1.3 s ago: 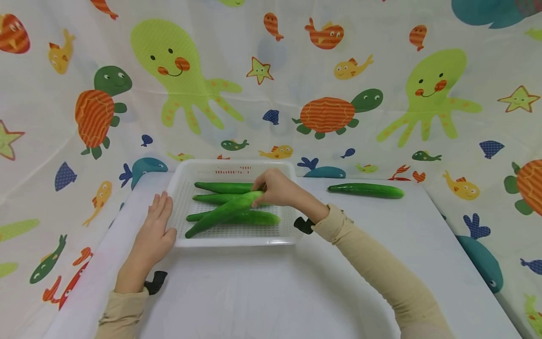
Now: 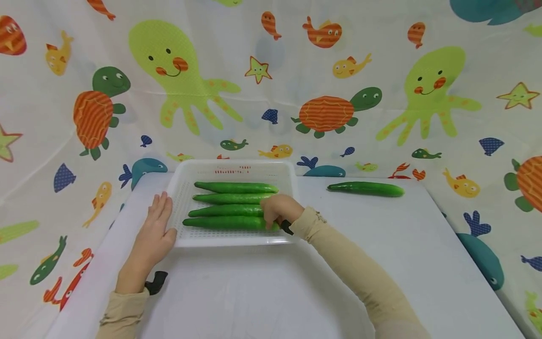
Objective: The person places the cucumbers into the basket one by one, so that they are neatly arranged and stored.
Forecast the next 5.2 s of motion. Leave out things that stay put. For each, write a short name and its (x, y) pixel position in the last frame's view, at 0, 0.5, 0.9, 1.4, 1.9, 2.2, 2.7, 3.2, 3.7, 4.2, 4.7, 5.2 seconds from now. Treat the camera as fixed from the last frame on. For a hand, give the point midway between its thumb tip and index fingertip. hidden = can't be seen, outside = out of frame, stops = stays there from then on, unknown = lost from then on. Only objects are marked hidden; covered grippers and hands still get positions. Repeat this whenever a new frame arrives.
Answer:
green cucumber: (366, 188) (366, 188) (366, 188) (366, 188) (366, 188) (366, 188) (366, 188) (368, 189) (369, 191) (370, 187) (371, 178) (363, 165)
right hand: (261, 221) (264, 215) (271, 197) (317, 165) (382, 157) (405, 170) (399, 189) (392, 197) (393, 199) (395, 193) (399, 183) (395, 169)

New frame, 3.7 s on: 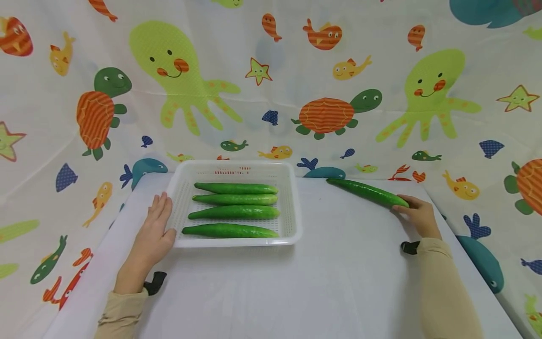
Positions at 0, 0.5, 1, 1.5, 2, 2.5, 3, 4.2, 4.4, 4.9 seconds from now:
green cucumber: (368, 192) (369, 188) (370, 180) (362, 167) (333, 161) (288, 166) (247, 177) (233, 209) (233, 213) (232, 221)
right hand: (392, 201) (395, 194) (399, 185) (395, 171) (370, 163) (320, 161) (271, 167) (258, 203) (261, 208) (263, 218)

